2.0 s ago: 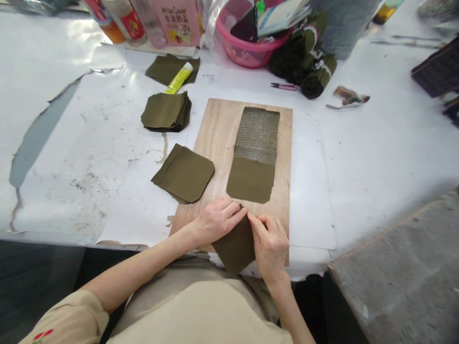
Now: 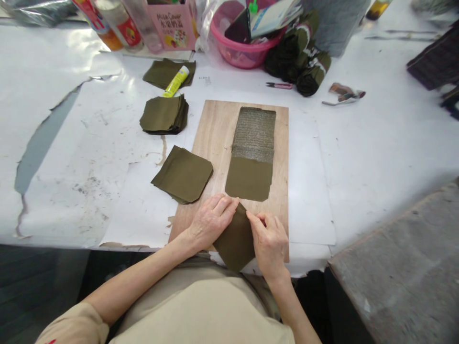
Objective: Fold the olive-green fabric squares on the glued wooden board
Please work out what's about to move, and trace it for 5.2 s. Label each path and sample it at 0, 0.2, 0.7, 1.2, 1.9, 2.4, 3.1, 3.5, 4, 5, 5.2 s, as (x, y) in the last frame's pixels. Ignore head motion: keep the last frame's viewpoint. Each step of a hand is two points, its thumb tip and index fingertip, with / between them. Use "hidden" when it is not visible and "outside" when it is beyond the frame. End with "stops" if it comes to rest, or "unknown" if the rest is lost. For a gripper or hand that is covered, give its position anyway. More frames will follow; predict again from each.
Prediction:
olive-green fabric square: (235, 240) (236, 242) (238, 243) (239, 242) (238, 242) (240, 244) (240, 245) stops
left hand: (232, 211)/(239, 201) (236, 220)/(245, 212) (238, 221)/(247, 214) (241, 221)/(249, 215) (241, 223)/(250, 218) (245, 225)/(253, 219) (248, 227)/(256, 224) (248, 228)/(255, 225) (248, 230)/(257, 227) (251, 233)/(260, 232) (252, 233)/(260, 232)
right hand: (254, 220)/(248, 213) (254, 220)/(248, 213) (260, 226)/(253, 219) (261, 229)/(257, 220) (262, 231)/(257, 222) (263, 233)/(258, 224) (268, 238)/(261, 227) (269, 240)/(262, 230) (270, 242)/(265, 233) (272, 244)/(268, 238) (272, 245)/(268, 237)

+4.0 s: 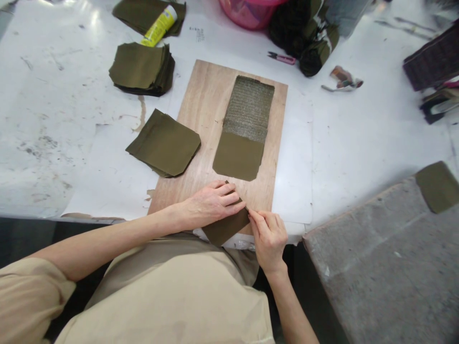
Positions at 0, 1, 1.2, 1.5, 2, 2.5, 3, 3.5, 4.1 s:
left hand: (234, 206)/(243, 205) (236, 209)/(245, 209) (237, 209)/(245, 210) (236, 209)/(246, 210) (237, 210)/(248, 211) (236, 211)/(251, 213) (233, 209)/(243, 206) (222, 195)/(229, 190) (220, 191)/(223, 191)
right hand: (253, 219)/(250, 210) (255, 221)/(252, 215) (255, 222)/(252, 214) (257, 223)/(251, 214) (259, 226)/(252, 215) (265, 231)/(257, 219) (254, 224)/(249, 211) (261, 230)/(256, 224) (239, 205)/(245, 205)

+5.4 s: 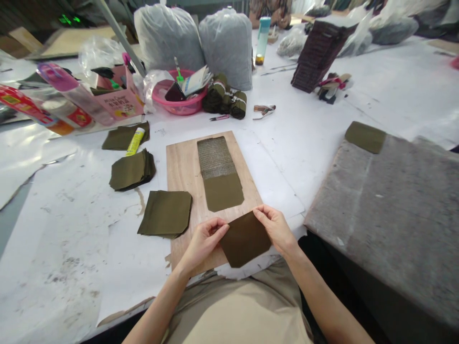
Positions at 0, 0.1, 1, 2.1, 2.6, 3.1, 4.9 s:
olive-green fabric square: (245, 238) (245, 238) (230, 234) (172, 214) (177, 211) (162, 213) (132, 173)
stack of olive-green fabric squares: (166, 213) (166, 213) (166, 213) (171, 217) (177, 214) (159, 215) (132, 176)
left hand: (229, 227)/(228, 233) (229, 227)/(228, 233) (206, 229)/(208, 235) (144, 223)/(135, 218) (154, 222)/(144, 213) (143, 221)/(120, 210) unknown
right hand: (254, 210)/(253, 215) (255, 210)/(253, 215) (234, 205)/(235, 211) (161, 200)/(163, 187) (162, 205)/(171, 194) (143, 206)/(144, 201) (137, 167)/(147, 157)

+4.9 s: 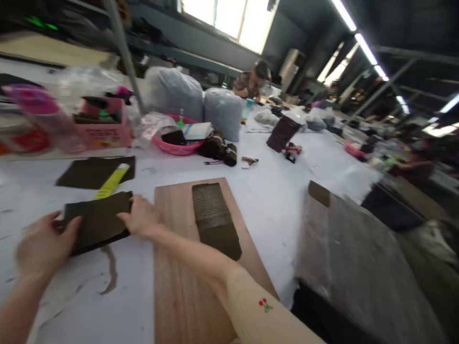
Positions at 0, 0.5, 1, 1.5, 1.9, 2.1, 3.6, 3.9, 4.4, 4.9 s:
olive-green fabric square: (98, 220) (104, 217) (111, 214) (99, 218) stops
stack of olive-green fabric squares: (99, 226) (107, 223) (115, 220) (102, 223) stops
fanned stack of glued olive fabric: (214, 219) (212, 221) (216, 223) (214, 218) (216, 222) (221, 239) stops
olive-green fabric square: (220, 241) (218, 247) (221, 245) (219, 241) (221, 244) (227, 264) (255, 236) (243, 273) (225, 321) (225, 324)
right hand: (115, 216)/(131, 201) (214, 282)/(219, 262) (235, 267)/(230, 266) (227, 259)/(224, 259) (235, 260)/(230, 256) (239, 283)/(233, 277) (272, 243)/(270, 245) (260, 288)/(257, 292) (235, 316)/(234, 322) (229, 287)/(231, 286)

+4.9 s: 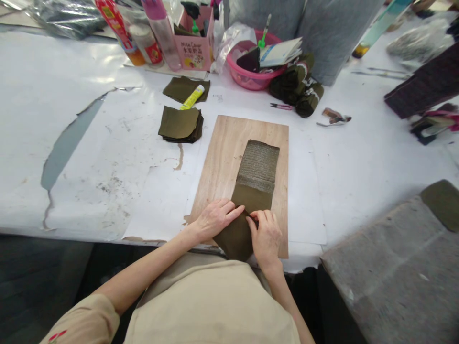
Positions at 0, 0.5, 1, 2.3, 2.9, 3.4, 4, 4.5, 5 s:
left hand: (234, 214)/(242, 208) (235, 215)/(244, 207) (235, 215)/(241, 209) (232, 213)/(238, 206) (234, 219)/(243, 212) (235, 220)/(245, 214) (239, 222)/(250, 217) (241, 224)/(254, 221) (244, 225)/(255, 222)
right hand: (249, 217)/(251, 219) (250, 219)/(247, 218) (252, 221)/(245, 215) (251, 221)/(246, 215) (257, 225)/(251, 220) (258, 227)/(252, 220) (262, 232)/(256, 224) (265, 235)/(260, 226) (265, 237)/(259, 227)

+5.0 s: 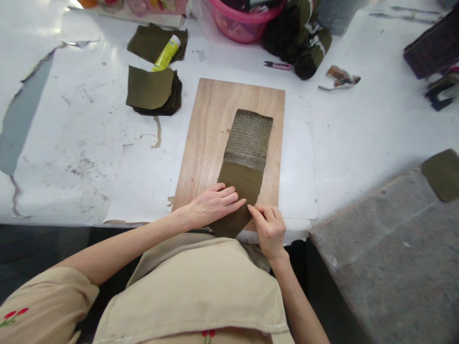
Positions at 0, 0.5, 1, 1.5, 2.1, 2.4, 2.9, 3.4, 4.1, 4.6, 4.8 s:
olive-green fabric square: (229, 217) (230, 218) (230, 219) (231, 219) (230, 220) (231, 220) (231, 220) (230, 219) (225, 213) (224, 215) (216, 206)
left hand: (232, 204)/(244, 201) (232, 205)/(245, 202) (237, 207)/(248, 205) (237, 208)/(248, 206) (238, 208)/(250, 207) (237, 208)/(250, 207) (236, 209)/(251, 208) (235, 208)/(247, 205) (221, 191)/(223, 185) (232, 195)/(231, 195) (220, 184)/(221, 189)
right hand: (255, 214)/(248, 205) (258, 215)/(251, 207) (258, 217)/(251, 208) (257, 217)/(255, 209) (260, 217)/(253, 209) (260, 219)/(253, 209) (264, 222)/(255, 212) (258, 219)/(251, 209) (244, 204)/(246, 199) (239, 203)/(240, 207) (244, 198)/(239, 201)

